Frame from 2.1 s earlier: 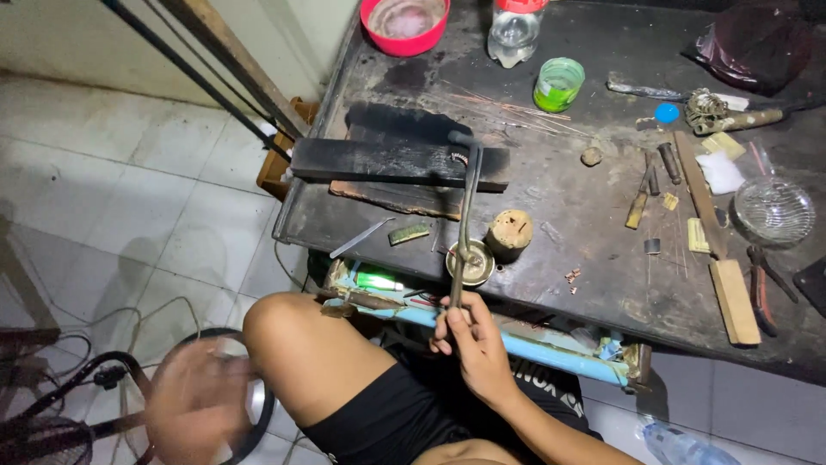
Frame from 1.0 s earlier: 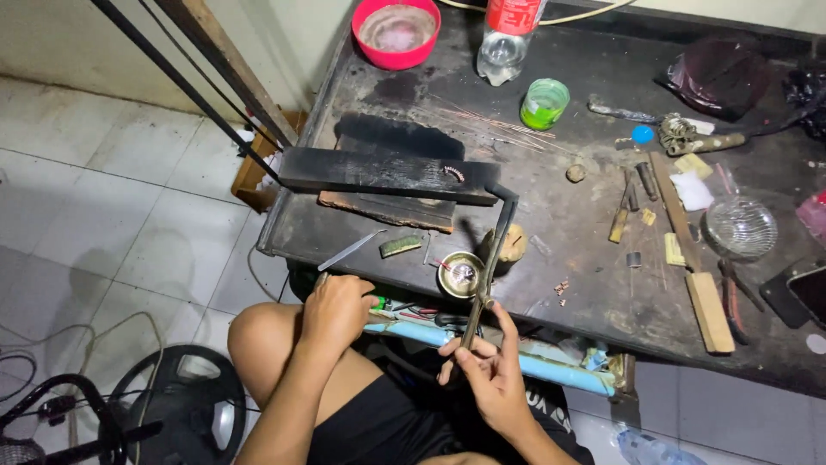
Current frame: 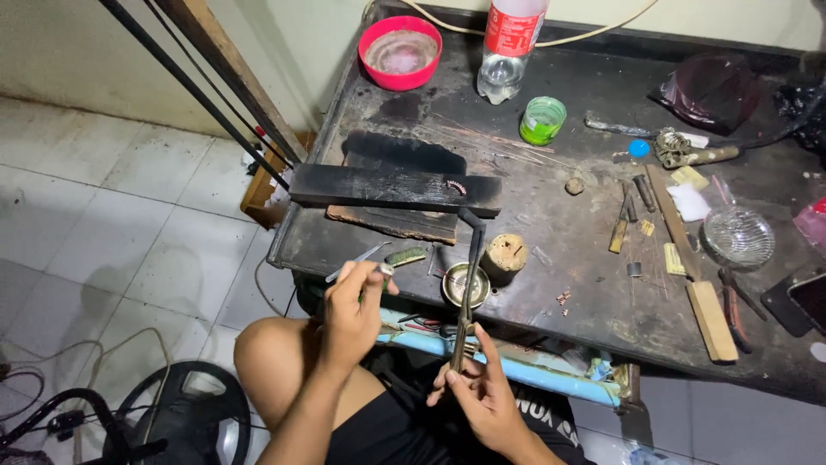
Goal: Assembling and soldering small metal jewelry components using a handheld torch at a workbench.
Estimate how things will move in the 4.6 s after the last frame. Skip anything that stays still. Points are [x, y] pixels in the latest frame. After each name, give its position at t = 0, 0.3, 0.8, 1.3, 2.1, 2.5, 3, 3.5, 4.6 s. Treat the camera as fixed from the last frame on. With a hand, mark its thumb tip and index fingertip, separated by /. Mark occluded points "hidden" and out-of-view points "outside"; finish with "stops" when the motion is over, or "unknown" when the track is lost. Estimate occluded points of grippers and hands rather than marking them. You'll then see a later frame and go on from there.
metal soldering torch with bent nozzle: [467, 291] [459, 294] [450, 292] [452, 286] [427, 276] [423, 276] [419, 274] [407, 276] [415, 284]
green lighter: [377, 280] [436, 251] [434, 246] [379, 315] [364, 299] stops
left hand: [380, 274]/[392, 285] [432, 217]/[444, 258] [433, 218]/[439, 250] [395, 311]/[380, 309] [417, 324]/[410, 301] [416, 323]/[410, 302] [415, 321]/[409, 301] [406, 323]/[401, 303] [411, 331]/[405, 310]
right hand: [452, 378]/[476, 322] [443, 384]/[467, 330] [435, 380]/[459, 324] [431, 367]/[457, 310] [506, 337]/[510, 313] [507, 333]/[508, 319] [507, 334]/[504, 328] [506, 335]/[504, 330] [411, 431]/[411, 407]

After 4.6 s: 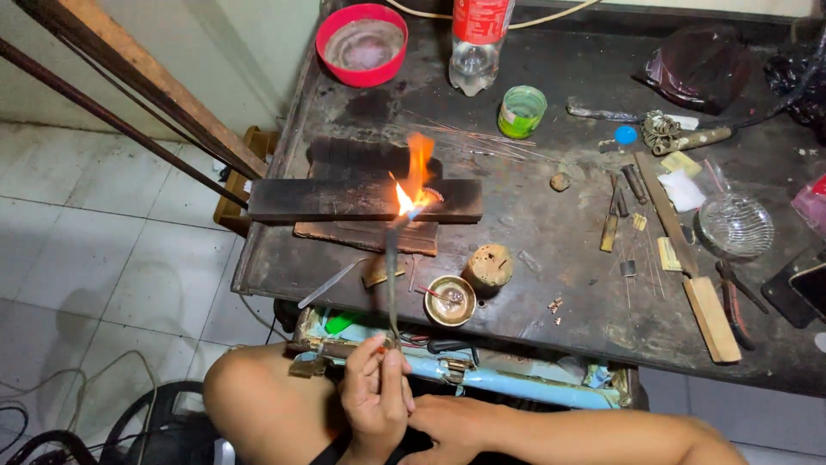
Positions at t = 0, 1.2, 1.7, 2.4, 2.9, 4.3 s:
right hand: outside/[401, 435] [409, 457]/[393, 429] [415, 454]/[392, 427] [416, 456]/[394, 425] stops

